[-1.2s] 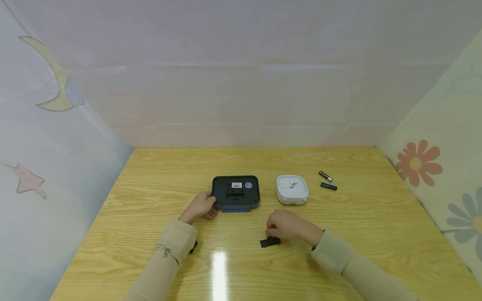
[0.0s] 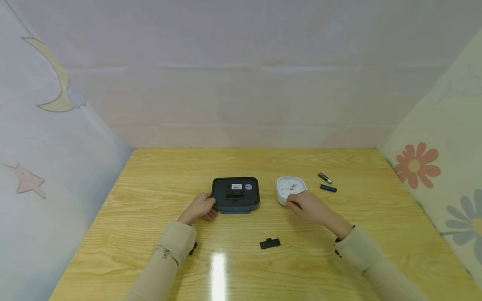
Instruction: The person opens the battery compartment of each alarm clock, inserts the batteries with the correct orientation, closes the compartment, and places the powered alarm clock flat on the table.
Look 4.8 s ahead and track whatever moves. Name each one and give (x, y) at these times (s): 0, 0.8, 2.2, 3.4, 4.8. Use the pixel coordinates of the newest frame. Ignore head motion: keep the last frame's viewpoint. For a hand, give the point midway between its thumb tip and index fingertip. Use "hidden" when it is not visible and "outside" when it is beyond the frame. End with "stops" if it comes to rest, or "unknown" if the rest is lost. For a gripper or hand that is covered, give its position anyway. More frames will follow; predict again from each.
right hand: (293, 210) (315, 194) (331, 174) (327, 176) (330, 187)

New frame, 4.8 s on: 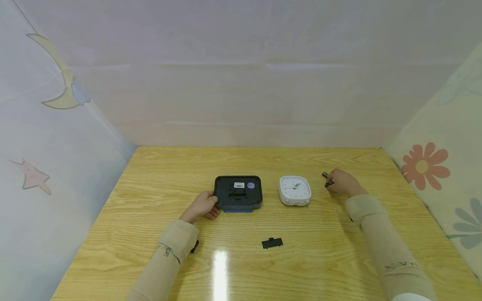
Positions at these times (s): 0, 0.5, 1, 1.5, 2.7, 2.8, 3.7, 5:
blue and black battery: (330, 183) (333, 180) (337, 177) (328, 172) (306, 170) (305, 171) (287, 179) (270, 188)
right hand: (334, 187) (337, 184) (339, 181) (331, 175) (308, 175) (306, 175) (287, 182) (269, 192)

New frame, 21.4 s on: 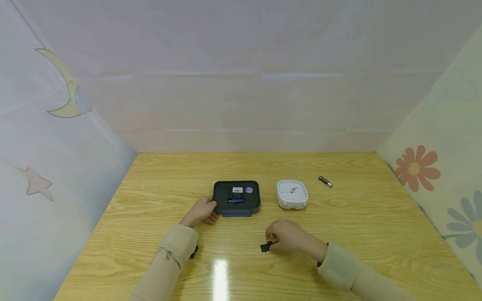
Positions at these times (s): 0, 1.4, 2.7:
black battery cover: (270, 246) (270, 247) (266, 234)
right hand: (274, 246) (277, 244) (270, 237)

